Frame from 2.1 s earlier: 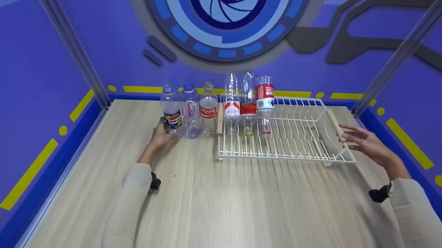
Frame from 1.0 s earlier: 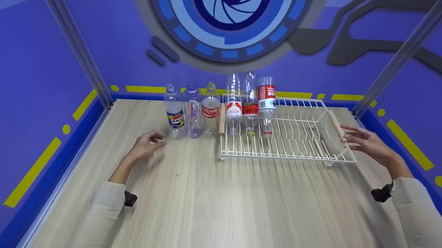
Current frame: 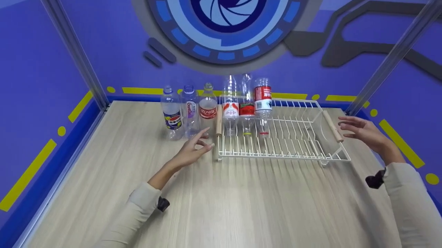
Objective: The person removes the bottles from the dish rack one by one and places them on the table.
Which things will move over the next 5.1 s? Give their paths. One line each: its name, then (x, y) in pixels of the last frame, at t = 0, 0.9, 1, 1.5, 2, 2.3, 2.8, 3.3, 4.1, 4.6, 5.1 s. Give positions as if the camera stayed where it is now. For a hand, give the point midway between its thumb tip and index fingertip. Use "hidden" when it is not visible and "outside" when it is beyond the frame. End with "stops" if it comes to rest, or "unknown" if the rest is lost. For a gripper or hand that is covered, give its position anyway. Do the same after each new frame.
Nongfu Spring bottle with red neck ring: (263, 105) (263, 105) (263, 105) (263, 105) (263, 104) (264, 105) (273, 100) (284, 92) (272, 101) (257, 123) (253, 128)
left hand: (214, 139) (222, 141) (222, 141) (221, 141) (221, 141) (222, 141) (221, 140) (221, 141) (221, 140) (221, 140) (223, 132)
right hand: (341, 126) (298, 110) (292, 112) (274, 116) (269, 117) (269, 116) (283, 109) (303, 99) (296, 107) (282, 123) (277, 128)

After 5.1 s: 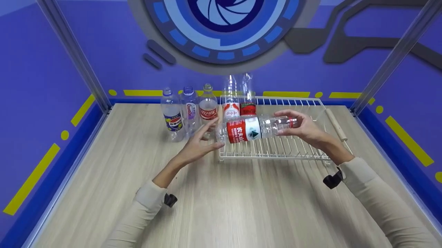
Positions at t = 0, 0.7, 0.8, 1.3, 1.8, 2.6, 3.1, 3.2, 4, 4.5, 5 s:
Nongfu Spring bottle with red neck ring: (253, 128) (249, 135) (248, 135) (234, 129) (210, 113) (153, 98) (139, 103) (139, 106) (138, 116) (149, 119) (152, 121)
left hand: (223, 133) (230, 142) (229, 141) (216, 136) (194, 128) (159, 121) (152, 123) (152, 124) (150, 130) (157, 133) (158, 136)
right hand: (278, 128) (277, 133) (280, 132) (312, 119) (344, 116) (344, 128) (341, 129) stops

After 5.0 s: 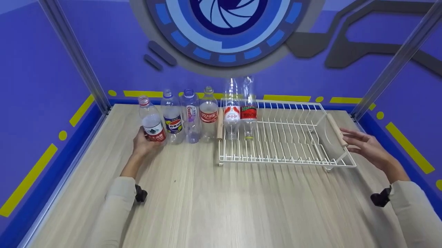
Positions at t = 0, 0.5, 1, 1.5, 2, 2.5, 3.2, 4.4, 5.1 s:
left hand: (158, 138) (157, 137) (151, 150) (175, 152) (209, 144) (225, 147) stops
right hand: (343, 137) (344, 138) (344, 139) (344, 139) (343, 138) (344, 137) (322, 120) (266, 127) (254, 125)

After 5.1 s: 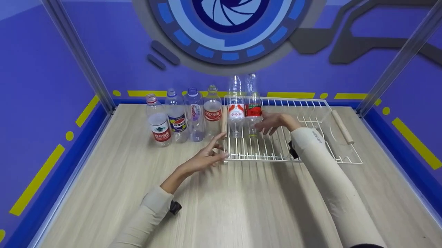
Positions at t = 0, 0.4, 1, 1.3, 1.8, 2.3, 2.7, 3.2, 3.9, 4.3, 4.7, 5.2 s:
red-label bottle with yellow neck ring: (253, 105) (254, 105) (265, 101) (275, 100) (281, 99) (284, 97) (272, 110) (263, 126) (254, 139) (253, 139) (247, 140) (221, 129)
left hand: (229, 145) (229, 145) (229, 145) (229, 145) (229, 145) (229, 145) (229, 145) (217, 135) (228, 145) (228, 148) (222, 149) (198, 141)
right hand: (258, 123) (258, 123) (280, 114) (293, 108) (304, 103) (310, 105) (300, 113) (290, 126) (281, 135) (281, 136) (290, 133) (324, 125)

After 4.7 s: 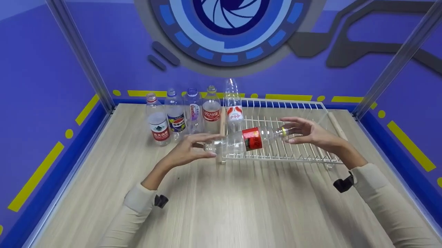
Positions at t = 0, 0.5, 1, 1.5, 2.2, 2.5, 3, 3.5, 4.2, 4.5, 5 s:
red-label bottle with yellow neck ring: (244, 140) (220, 129) (179, 106) (131, 97) (119, 117) (123, 123) (133, 129) (132, 129) (138, 123) stops
left hand: (220, 148) (197, 140) (163, 127) (140, 123) (138, 133) (137, 137) (141, 144) (142, 145) (146, 140) (140, 143) (151, 157)
right hand: (287, 134) (320, 126) (342, 125) (341, 131) (341, 134) stops

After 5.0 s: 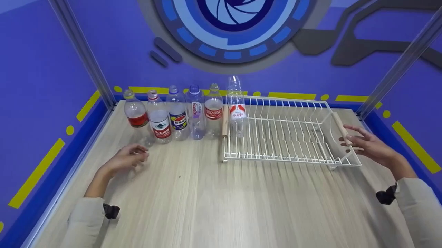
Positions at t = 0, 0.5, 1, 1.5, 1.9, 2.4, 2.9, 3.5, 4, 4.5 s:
left hand: (153, 155) (195, 151) (224, 140) (230, 140) stops
right hand: (346, 135) (347, 135) (348, 135) (348, 135) (348, 130) (326, 113) (282, 107) (253, 117) (243, 118) (245, 118)

